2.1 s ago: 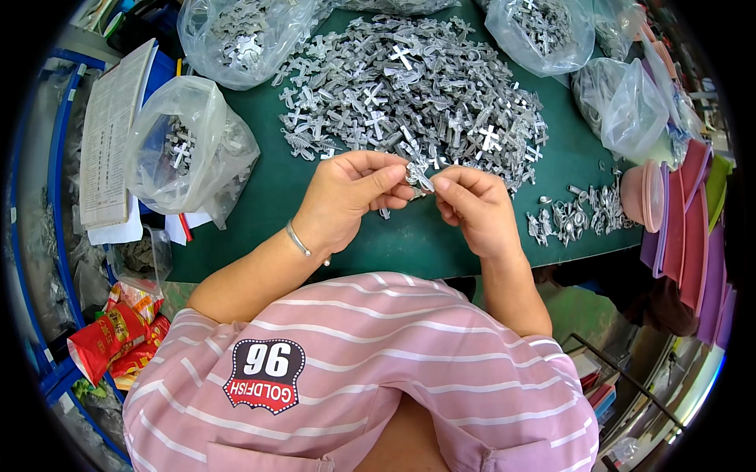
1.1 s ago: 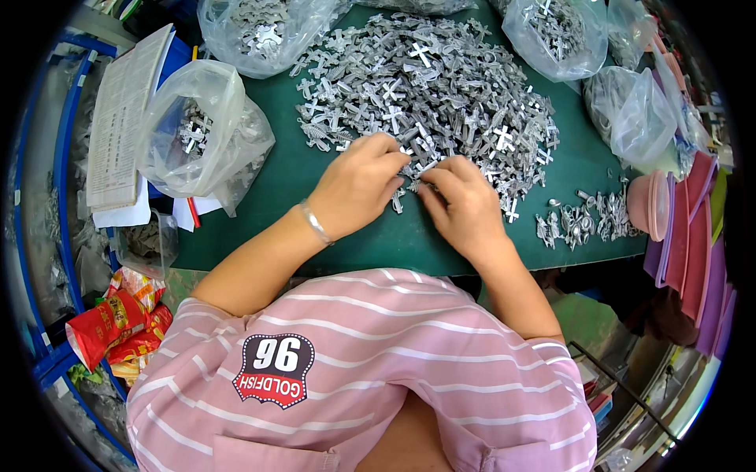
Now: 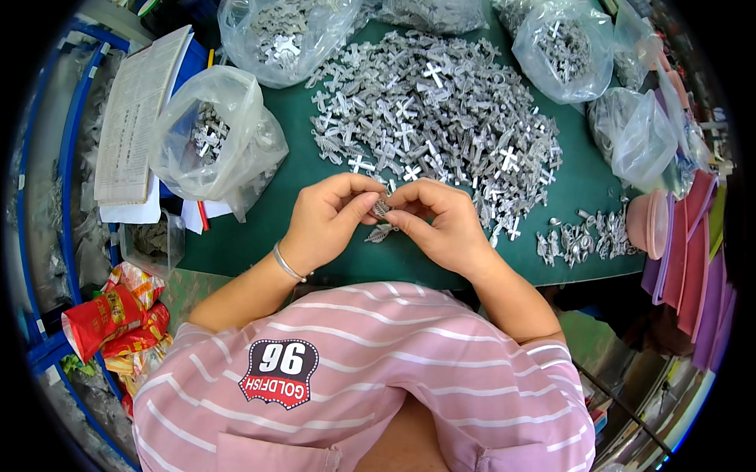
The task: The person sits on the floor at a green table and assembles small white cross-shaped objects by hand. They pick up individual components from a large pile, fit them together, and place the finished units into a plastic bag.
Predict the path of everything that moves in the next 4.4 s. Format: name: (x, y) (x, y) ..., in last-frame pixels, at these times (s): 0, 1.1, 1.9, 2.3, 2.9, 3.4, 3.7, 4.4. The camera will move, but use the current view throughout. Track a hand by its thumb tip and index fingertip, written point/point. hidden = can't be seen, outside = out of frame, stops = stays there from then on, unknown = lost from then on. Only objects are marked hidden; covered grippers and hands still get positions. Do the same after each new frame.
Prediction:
small silver cross pendant: hidden hidden (358, 167) (358, 167) (358, 167) (340, 166) (342, 167) (361, 187)
left hand: (375, 200)/(380, 190) (365, 176)/(364, 162) (385, 235)/(383, 212) (352, 198)/(359, 187) (362, 186)/(352, 164) (341, 175)/(340, 153) (343, 179)/(341, 155) (361, 201)/(358, 179)
right hand: (396, 215)/(396, 200) (452, 28)/(440, 19) (479, 18)/(479, 20) (431, 46)/(423, 39) outside (372, 143)/(376, 136) (372, 162)/(376, 158) (396, 191)/(392, 177)

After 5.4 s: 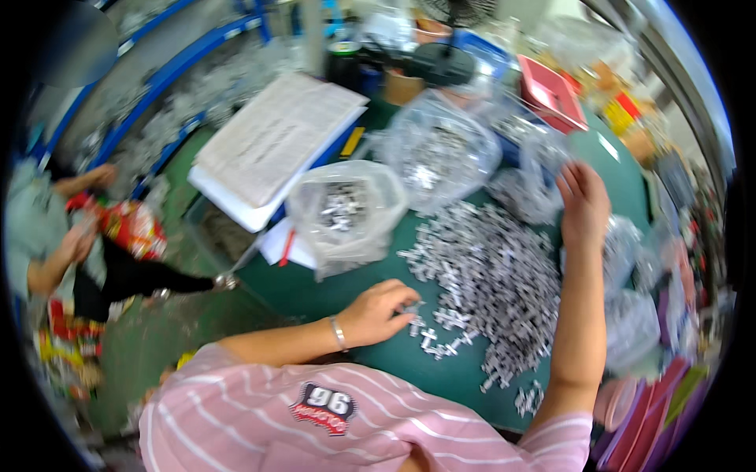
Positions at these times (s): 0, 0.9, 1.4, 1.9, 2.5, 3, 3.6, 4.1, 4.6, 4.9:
handful of silver metal rings: hidden (216, 223) (216, 223) (232, 248) (421, 399) (470, 424) hidden hidden hidden hidden
small silver cross pendant: hidden hidden hidden hidden (470, 335) (470, 335) (470, 335) (470, 335) (453, 325) (450, 337)
left hand: (411, 316)/(416, 299) (370, 259)/(380, 251) (239, 229)/(264, 207) (232, 219)/(251, 199) (409, 325)/(420, 317) (413, 325)/(421, 320) (411, 346)/(431, 320) (408, 330)/(415, 325) (402, 331)/(410, 322) (435, 332)/(438, 324)

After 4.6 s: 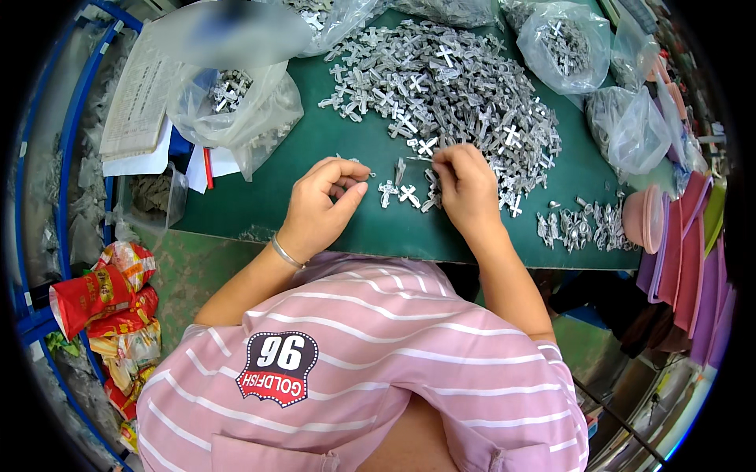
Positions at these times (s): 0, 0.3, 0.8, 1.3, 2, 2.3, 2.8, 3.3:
small silver cross pendant: hidden hidden hidden hidden (410, 82) (416, 99) (438, 237) hidden
left hand: (362, 189)/(366, 173) (398, 171)/(399, 161) (396, 159)/(399, 157) (308, 18)/(321, 15) (369, 149)/(375, 136) (364, 149)/(365, 135) (376, 181)/(377, 162) (370, 149)/(377, 118)
right hand: (442, 165)/(439, 160) (437, 183)/(440, 176) (436, 179)/(438, 174) (466, 167)/(467, 158) (425, 96)/(413, 77) (425, 110)/(423, 97) (438, 212)/(437, 196) (430, 207)/(430, 193)

